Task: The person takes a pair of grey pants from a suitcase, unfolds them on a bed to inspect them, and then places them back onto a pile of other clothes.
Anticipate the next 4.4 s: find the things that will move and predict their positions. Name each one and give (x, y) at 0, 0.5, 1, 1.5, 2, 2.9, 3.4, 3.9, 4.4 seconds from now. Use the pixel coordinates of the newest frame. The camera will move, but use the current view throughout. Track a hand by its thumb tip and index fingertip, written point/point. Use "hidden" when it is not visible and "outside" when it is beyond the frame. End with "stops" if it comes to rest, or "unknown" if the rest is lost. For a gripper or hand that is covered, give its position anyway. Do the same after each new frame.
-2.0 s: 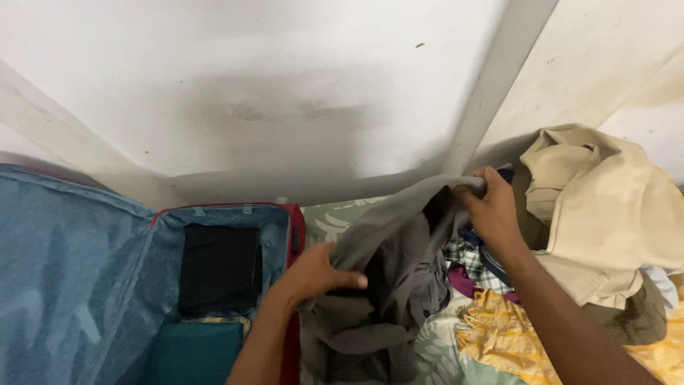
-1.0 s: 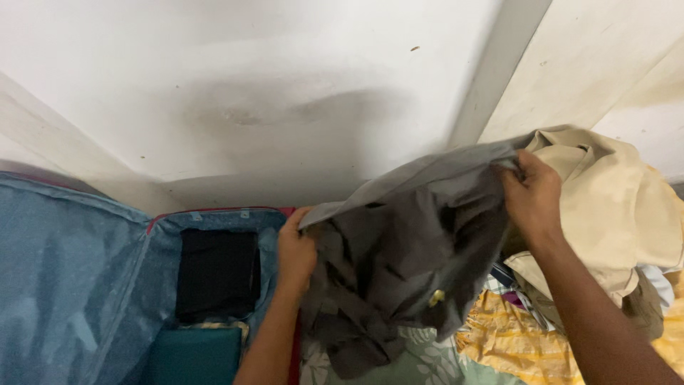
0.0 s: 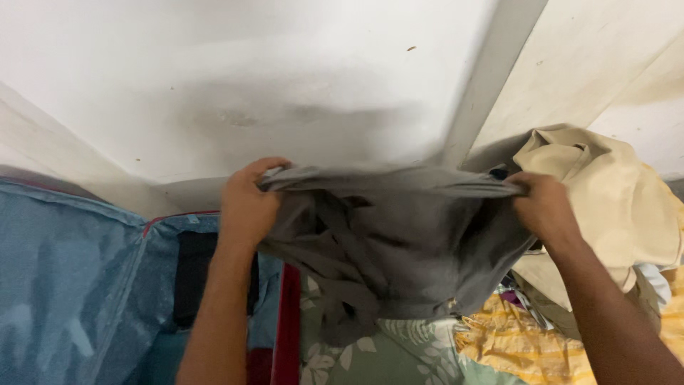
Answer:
grey pants: (393, 241) (414, 243) (387, 268) (382, 294) (383, 293) (379, 317) (378, 305) (376, 302) (372, 297)
left hand: (278, 189)/(283, 165) (315, 250)/(306, 245) (302, 237)/(301, 235) (300, 253)/(304, 246) (301, 270)/(304, 265) (338, 286)/(335, 272) (322, 251)/(326, 239) (323, 260)/(324, 247) (331, 239)/(318, 221)
right hand: (511, 199)/(503, 184) (494, 225)/(490, 220) (452, 201)/(454, 198) (442, 246)/(435, 239) (462, 237)/(455, 237) (414, 300)/(392, 268) (437, 292)/(428, 277) (436, 282)/(424, 254) (417, 349)/(415, 332)

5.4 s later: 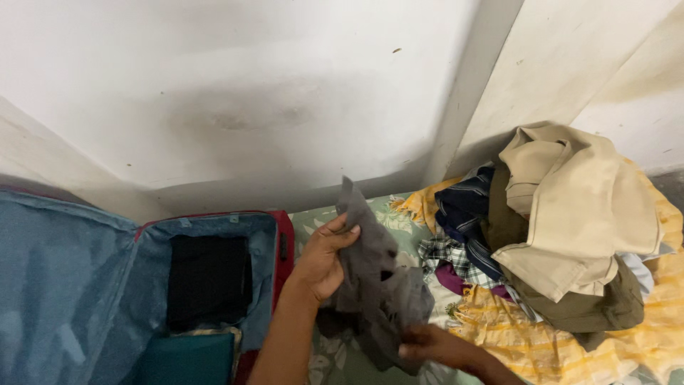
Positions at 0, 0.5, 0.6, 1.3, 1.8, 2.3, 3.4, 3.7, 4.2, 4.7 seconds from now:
grey pants: (374, 280) (387, 273) (366, 262) (358, 296) (385, 290) (356, 282) (414, 236) (403, 231) (406, 236) (402, 215)
left hand: (356, 230)/(364, 217) (371, 263)/(367, 188) (348, 253)/(349, 180) (358, 226)/(364, 219) (301, 238)/(302, 234) (269, 200)/(267, 196) (285, 202)/(270, 167) (285, 204)/(295, 194) (317, 229)/(295, 156) (288, 172)/(282, 137)
right hand: (405, 346)/(406, 346) (395, 311)/(386, 283) (384, 332)/(368, 304) (370, 280)/(373, 277) (431, 237)/(427, 238) (468, 249)/(463, 259) (539, 173)/(531, 165) (505, 191)/(500, 183) (508, 197)/(495, 184) (556, 157)/(542, 151)

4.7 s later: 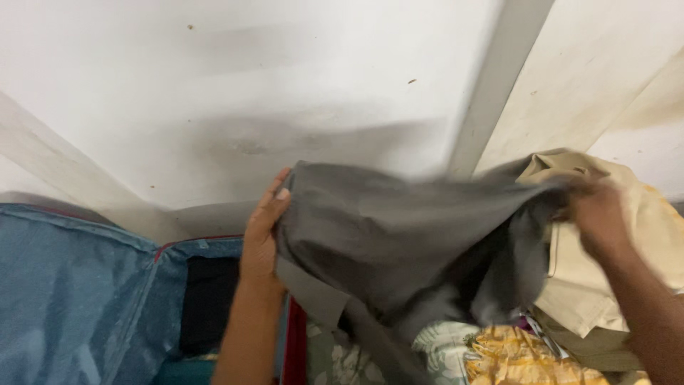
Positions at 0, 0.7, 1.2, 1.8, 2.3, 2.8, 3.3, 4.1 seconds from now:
grey pants: (411, 248) (391, 250) (398, 265) (366, 292) (410, 282) (426, 274) (486, 264) outside
left hand: (298, 206)/(292, 169) (334, 207)/(334, 180) (411, 271)/(412, 171) (297, 250)/(296, 207) (389, 326)/(360, 250) (381, 278)/(388, 253) (480, 231)/(494, 215) (317, 166)/(298, 133)
right hand: (568, 192)/(553, 185) (514, 200)/(507, 197) (419, 317)/(429, 263) (450, 273)/(439, 267) (440, 241)/(427, 243) (484, 229)/(480, 220) (486, 309)/(485, 270) outside

